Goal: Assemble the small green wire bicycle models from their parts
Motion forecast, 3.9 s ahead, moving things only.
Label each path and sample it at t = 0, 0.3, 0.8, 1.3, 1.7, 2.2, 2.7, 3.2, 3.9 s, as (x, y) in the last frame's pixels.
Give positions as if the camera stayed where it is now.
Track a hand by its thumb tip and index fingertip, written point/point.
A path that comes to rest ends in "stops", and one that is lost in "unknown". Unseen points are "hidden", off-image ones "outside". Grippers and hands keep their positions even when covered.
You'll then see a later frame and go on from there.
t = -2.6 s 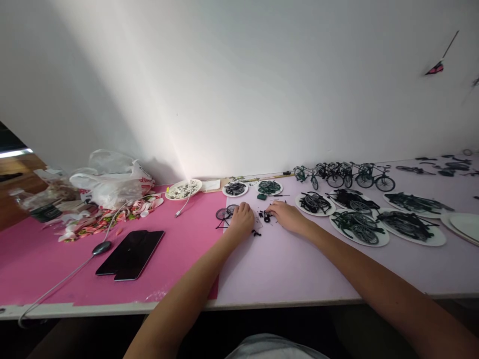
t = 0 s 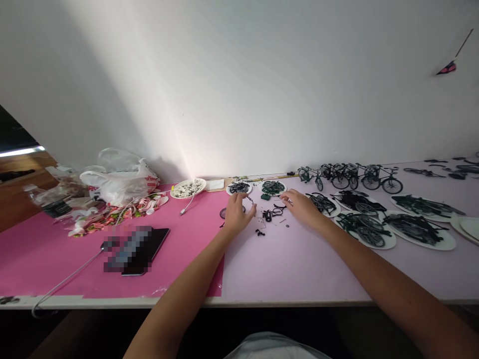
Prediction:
small dark wire handlebar: (278, 209) (278, 209) (278, 209) (278, 209) (272, 216) (273, 216) (272, 214) (269, 211) (266, 208)
left hand: (254, 205)/(249, 197) (249, 202)/(243, 194) (239, 198)/(234, 193) (243, 202)/(238, 196) (246, 204)/(242, 198) (248, 206)/(244, 199) (249, 207)/(245, 200) (255, 210)/(251, 201) (262, 211)/(258, 203)
right hand: (285, 201)/(279, 199) (287, 210)/(279, 206) (285, 208)/(277, 206) (271, 214)/(265, 210) (268, 218)/(260, 213) (272, 215)/(266, 216) (270, 214)/(266, 214) (271, 214)/(262, 211) (269, 210)/(265, 203)

